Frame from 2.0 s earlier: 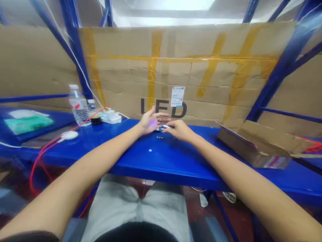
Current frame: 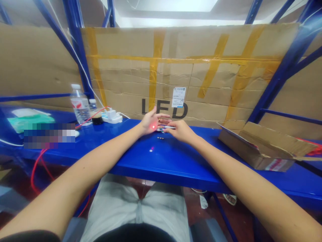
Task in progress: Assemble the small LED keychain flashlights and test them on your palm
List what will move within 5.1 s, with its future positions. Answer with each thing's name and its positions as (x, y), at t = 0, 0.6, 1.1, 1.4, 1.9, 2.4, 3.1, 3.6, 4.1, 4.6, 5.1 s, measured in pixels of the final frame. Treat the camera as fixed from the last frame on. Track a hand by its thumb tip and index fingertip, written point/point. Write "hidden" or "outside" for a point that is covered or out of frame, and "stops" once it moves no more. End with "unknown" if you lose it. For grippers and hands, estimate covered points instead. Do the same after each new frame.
silver keychain flashlight: (169, 127) (171, 125) (171, 125) (171, 124) (167, 128) (160, 130) (156, 132) stops
black keychain flashlight body: hidden hidden hidden hidden (139, 135) (139, 135) (139, 135) (139, 135) (161, 122) (175, 122) (176, 122)
left hand: (156, 105)/(170, 117) (157, 106)/(171, 116) (156, 105)/(170, 116) (163, 110)/(169, 118) (166, 128)/(167, 126) (156, 131)/(157, 131) (151, 132)/(152, 132) (145, 130)/(137, 130) (166, 124)/(162, 120) (158, 139)/(161, 139) (155, 138)/(156, 140)
right hand: (164, 130)/(164, 132) (164, 127)/(161, 123) (164, 127)/(162, 123) (165, 127)/(165, 126) (164, 132)/(166, 126) (164, 133)/(164, 132) (174, 127)/(167, 125) (182, 126)/(175, 123) (162, 131)/(162, 131) (173, 126)/(174, 125) (174, 126)/(175, 126)

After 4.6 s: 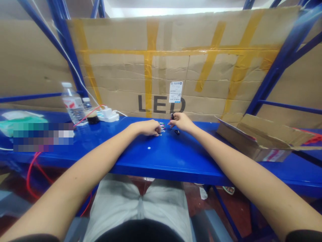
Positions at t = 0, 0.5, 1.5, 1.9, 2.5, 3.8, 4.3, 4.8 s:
black keychain flashlight body: (173, 118) (173, 117) (168, 119) (170, 117) (169, 123) (164, 123) (165, 122) (166, 127)
left hand: (156, 136)/(159, 136) (153, 135)/(154, 137) (152, 134)/(154, 138) (150, 133)/(151, 135) (154, 129)/(156, 131) (161, 124)/(164, 124) (159, 131)/(166, 135) (155, 133)/(157, 136)
right hand: (170, 122)/(171, 121) (172, 122)/(172, 121) (165, 125)/(164, 127) (167, 123)/(167, 124) (167, 127)/(168, 129) (163, 129)/(161, 128) (164, 127)/(165, 125) (163, 134)/(162, 132)

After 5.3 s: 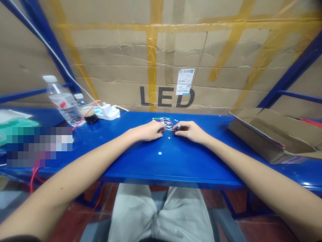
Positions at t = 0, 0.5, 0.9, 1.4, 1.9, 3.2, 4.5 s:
black keychain flashlight body: (179, 128) (175, 130) (176, 130) (176, 130) (178, 129) (174, 131) (168, 121)
small silver button battery: (169, 138) (169, 138) (169, 138) (169, 138) (170, 137) (173, 131) hidden
left hand: (160, 134)/(164, 135) (168, 127)/(170, 128) (174, 131)/(177, 131) (173, 130)/(175, 130) (168, 138)/(171, 139) (174, 132)/(175, 132) (172, 124)/(172, 118)
right hand: (175, 133)/(173, 131) (173, 135)/(172, 134) (172, 135)/(171, 135) (171, 135)/(172, 135) (174, 134)/(174, 134) (172, 137)/(172, 137) (178, 124)/(178, 125)

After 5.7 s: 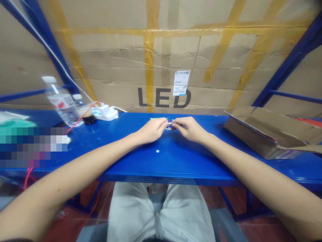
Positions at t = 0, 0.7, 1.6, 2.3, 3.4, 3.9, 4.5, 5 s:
black keychain flashlight body: (167, 124) (170, 127) (171, 127) (169, 126) (170, 122) (161, 120) (160, 122) (159, 125)
black flashlight end cap with clip: hidden hidden hidden hidden hidden (184, 128) (179, 124) (170, 130)
left hand: (169, 122)/(166, 129) (170, 130)/(169, 130) (171, 129)/(172, 131) (171, 127)/(171, 129) (170, 125)/(171, 126) (166, 122)/(166, 120) (165, 122)/(166, 122) (163, 126)/(163, 125)
right hand: (172, 125)/(173, 131) (173, 129)/(176, 133) (173, 128)/(177, 132) (172, 128)/(177, 132) (173, 124)/(177, 129) (184, 128)/(187, 128) (177, 124)/(178, 125) (170, 131)/(170, 131)

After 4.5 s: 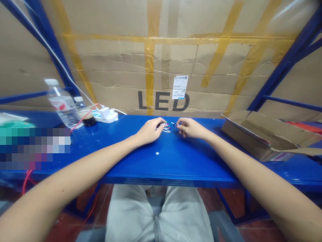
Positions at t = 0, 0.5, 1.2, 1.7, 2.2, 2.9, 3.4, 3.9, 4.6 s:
black keychain flashlight body: (160, 125) (159, 127) (159, 130) (162, 133) (160, 132) (158, 126) (166, 128) (171, 131) (170, 130)
black flashlight end cap with clip: (178, 126) (170, 132) (168, 134) (169, 135) (168, 134) (175, 129) (171, 130) (177, 132) hidden
left hand: (165, 125)/(166, 125) (162, 129)/(162, 127) (163, 134)/(166, 134) (164, 136)/(167, 137) (163, 136)/(164, 135) (161, 130)/(163, 126) (168, 132)/(173, 124) (156, 112)/(168, 124) (153, 111)/(166, 122)
right hand: (176, 127)/(177, 128) (170, 133)/(170, 134) (170, 134)/(168, 139) (172, 135)/(169, 140) (172, 134)/(170, 139) (172, 130)/(171, 131) (168, 128)/(168, 134) (171, 132)/(170, 132) (170, 132)/(167, 132)

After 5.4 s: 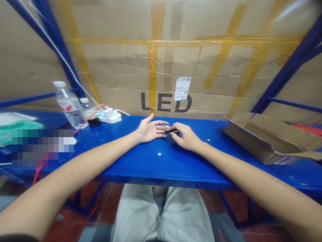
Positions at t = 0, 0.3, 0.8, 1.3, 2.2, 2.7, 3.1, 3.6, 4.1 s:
black keychain flashlight body: (172, 131) (172, 131) (171, 130) (172, 130) (172, 130) (173, 130) (173, 130) (171, 130) (160, 131)
black flashlight end cap with clip: hidden hidden hidden hidden hidden hidden hidden (178, 132) (167, 133)
left hand: (154, 112)/(168, 123) (154, 112)/(168, 123) (154, 113)/(168, 123) (154, 112)/(168, 123) (153, 114)/(167, 126) (153, 114)/(167, 127) (153, 114)/(167, 127) (167, 129)/(166, 127) (160, 128)/(160, 128)
right hand: (173, 133)/(170, 133) (173, 133)/(170, 132) (173, 133)/(170, 132) (174, 133)/(171, 132) (172, 132)/(171, 132) (172, 132)/(171, 132) (172, 132)/(171, 132) (171, 132)/(169, 129) (176, 129)/(176, 129)

